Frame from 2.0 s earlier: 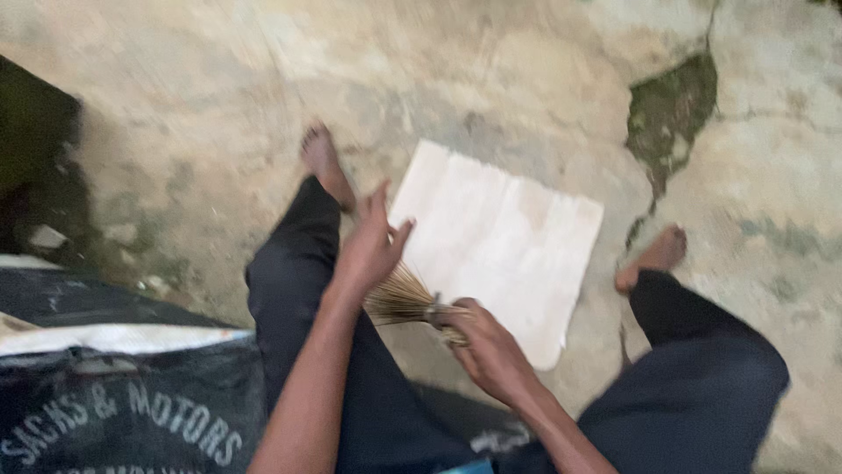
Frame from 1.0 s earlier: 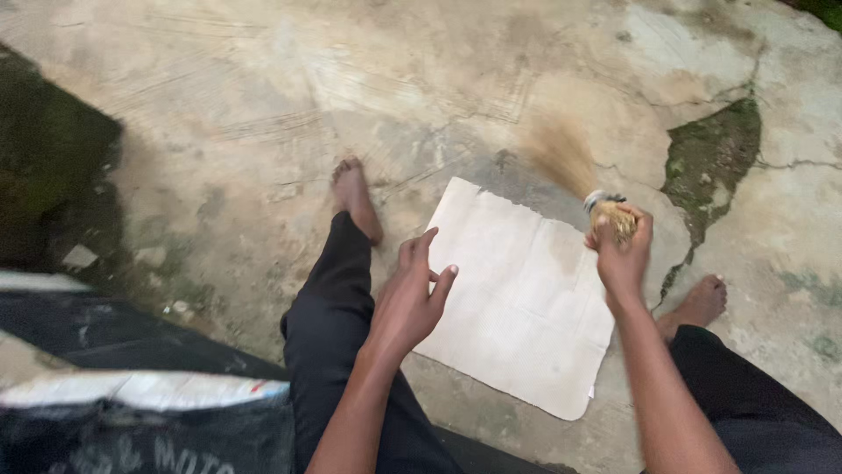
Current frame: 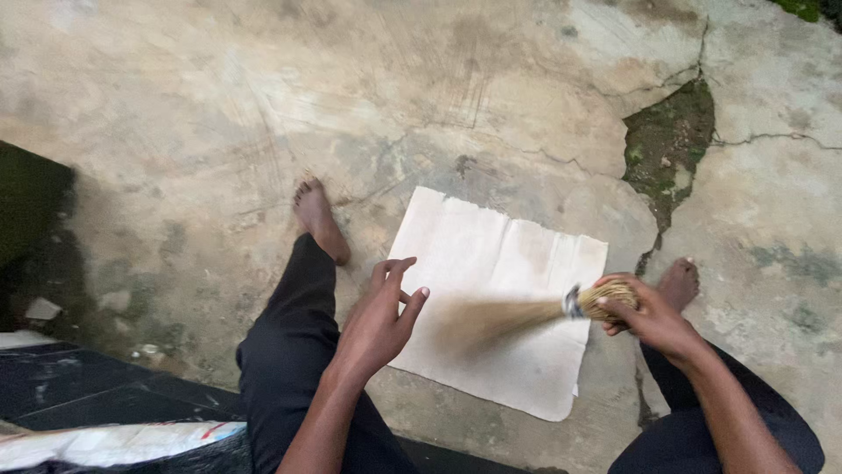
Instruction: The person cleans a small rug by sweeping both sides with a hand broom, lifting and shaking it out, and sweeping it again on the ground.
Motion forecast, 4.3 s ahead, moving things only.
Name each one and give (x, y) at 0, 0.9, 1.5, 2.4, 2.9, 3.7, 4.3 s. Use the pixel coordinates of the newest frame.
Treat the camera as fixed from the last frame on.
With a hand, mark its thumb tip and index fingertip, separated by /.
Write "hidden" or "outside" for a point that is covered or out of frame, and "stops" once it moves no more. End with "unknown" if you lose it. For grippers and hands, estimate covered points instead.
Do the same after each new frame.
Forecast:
small cream rug: (495, 298) (495, 298) (495, 298) (495, 298) (478, 319) (501, 398) (629, 298)
straw hand broom: (529, 315) (664, 294) (708, 265) (714, 220) stops
left hand: (423, 292)/(411, 263) (420, 337)/(416, 313) (428, 333)/(418, 304) (389, 293)/(384, 293) (396, 253)/(376, 233) (382, 313)/(369, 310) (394, 325)/(401, 296)
right hand: (604, 292)/(598, 281) (722, 304)/(737, 299) (747, 334)/(729, 325) (594, 297)/(596, 294) (576, 281)/(598, 275) (646, 384)/(643, 380) (797, 419)/(772, 381)

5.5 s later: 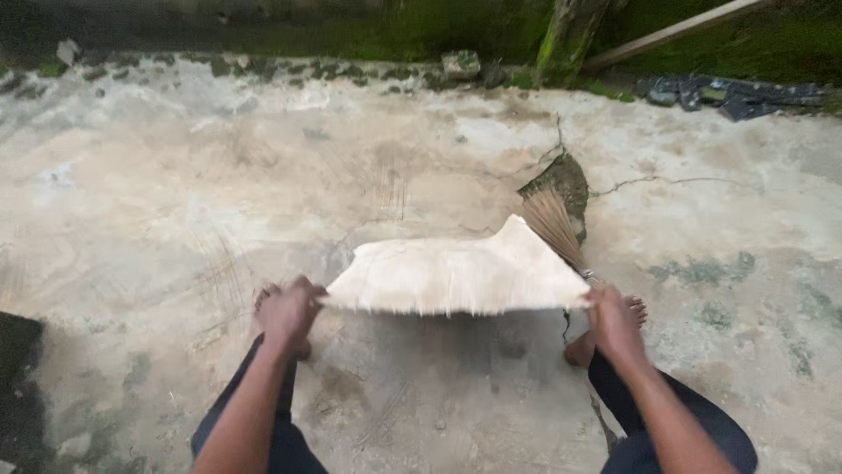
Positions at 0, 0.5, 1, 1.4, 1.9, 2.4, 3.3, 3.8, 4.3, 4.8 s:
small cream rug: (454, 274) (433, 332) stops
straw hand broom: (564, 241) (564, 241) (564, 241) (564, 241) (564, 241) (543, 259) (556, 340) (538, 349) (496, 325) (488, 340)
left hand: (318, 309)/(322, 299) (368, 377)/(366, 363) (444, 404)/(439, 384) (412, 346)/(413, 349) (423, 314)/(424, 309) (445, 357)/(450, 352) (369, 369)/(371, 344) (371, 375)/(370, 346) (375, 366)/(369, 338) (370, 358)/(358, 335)
right hand: (593, 307)/(586, 296) (521, 386)/(518, 377) (475, 437)/(473, 427) (502, 393)/(503, 394) (590, 310)/(592, 293) (562, 315)/(579, 284) (556, 376)/(568, 364) (527, 395)/(536, 386) (505, 381)/(518, 355) (516, 398)/(517, 363)

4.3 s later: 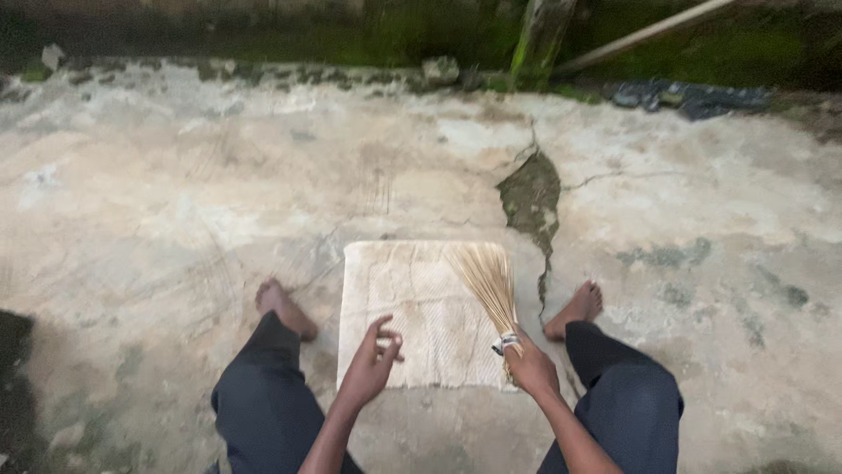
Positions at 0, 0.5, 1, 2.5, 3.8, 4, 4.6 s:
straw hand broom: (496, 303) (491, 316) (475, 310) (396, 380) (397, 393) (429, 346) (324, 302)
left hand: (398, 340)/(389, 317) (392, 334)/(379, 315) (380, 324)/(371, 307) (345, 298)/(330, 282) (348, 296)/(331, 282) (342, 291)/(328, 275) (350, 282)/(337, 266)
right hand: (506, 349)/(516, 328) (516, 363)/(516, 334) (498, 361)/(501, 333) (444, 388)/(428, 372) (435, 412)/(434, 392) (467, 369)/(469, 362) (375, 331)/(375, 318)

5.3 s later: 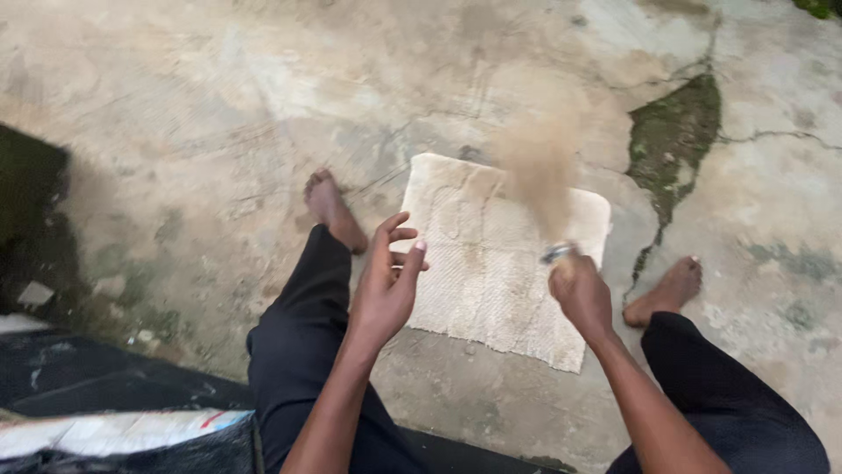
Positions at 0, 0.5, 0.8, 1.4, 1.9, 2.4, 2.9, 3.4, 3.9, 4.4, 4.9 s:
straw hand broom: (549, 207) (553, 243) (667, 281) (609, 296) (584, 275) (484, 305) (647, 309) (555, 325) (498, 338) (498, 391) (569, 415)
left hand: (421, 245)/(406, 215) (436, 256)/(419, 224) (439, 253)/(421, 221) (440, 259)/(421, 228) (425, 276)/(406, 246) (433, 277)/(417, 248) (441, 294)/(423, 261) (448, 299)/(433, 264) (453, 301)/(437, 266) (451, 298)/(435, 262) (454, 294)/(437, 258)
right hand: (555, 275)/(565, 258) (578, 303)/(587, 278) (634, 313)/(633, 312) (597, 349)/(605, 341) (593, 333)/(604, 328) (519, 357)/(521, 341) (643, 350)/(655, 340) (571, 397)/(575, 368) (544, 395)/(540, 359) (562, 414)/(544, 386) (626, 427)/(612, 401)

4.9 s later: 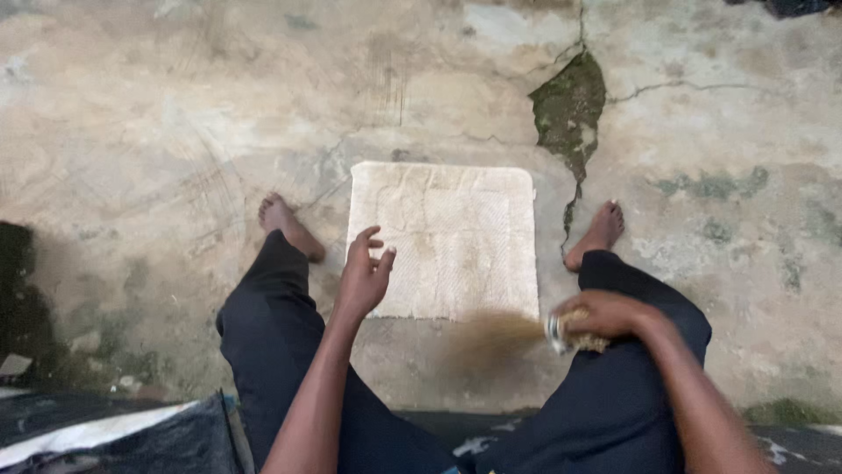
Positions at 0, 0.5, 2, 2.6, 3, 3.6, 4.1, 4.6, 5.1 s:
straw hand broom: (518, 337) (567, 360) (461, 229) (442, 270) (433, 274) (447, 263) (466, 283) (438, 285) (479, 269)
left hand: (390, 246)/(373, 225) (402, 242)/(385, 217) (437, 268)/(445, 269) (461, 305)/(475, 310) (456, 288)/(473, 296) (468, 310)/(482, 316) (470, 304)/(494, 309) (453, 307)/(470, 310) (413, 276)/(404, 254)
right hand: (561, 330)/(550, 317) (573, 326)/(574, 324) (483, 290)/(497, 264) (425, 340)/(433, 313) (480, 313)/(464, 289) (440, 338)/(438, 309) (452, 347)/(454, 311) (451, 323)/(456, 297) (467, 300)/(480, 294)

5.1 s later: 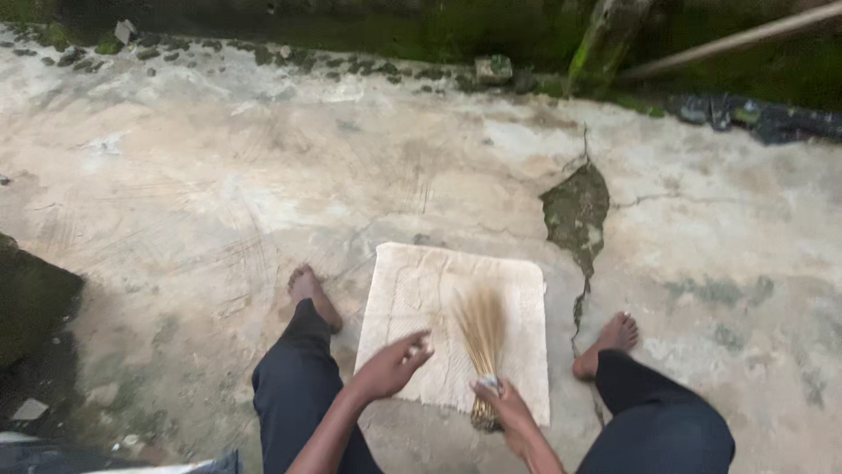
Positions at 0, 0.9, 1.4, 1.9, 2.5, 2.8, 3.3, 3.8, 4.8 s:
straw hand broom: (484, 353) (515, 268) (522, 266) (505, 285) (431, 294) (513, 302) (435, 258) (376, 258) (340, 308)
left hand: (426, 349)/(418, 331) (426, 362)/(416, 343) (428, 367)/(416, 350) (430, 364)/(418, 343) (430, 362)/(413, 360) (432, 365)/(414, 367) (427, 373)/(414, 380) (424, 379)/(410, 383) (430, 376)/(415, 382)
right hand: (473, 382)/(485, 379) (497, 299)/(507, 289) (487, 298)/(508, 290) (471, 323)/(494, 321) (441, 318)/(451, 302) (473, 318)/(489, 310) (416, 296)/(436, 286) (382, 296)/(392, 279) (378, 333)/(370, 310)

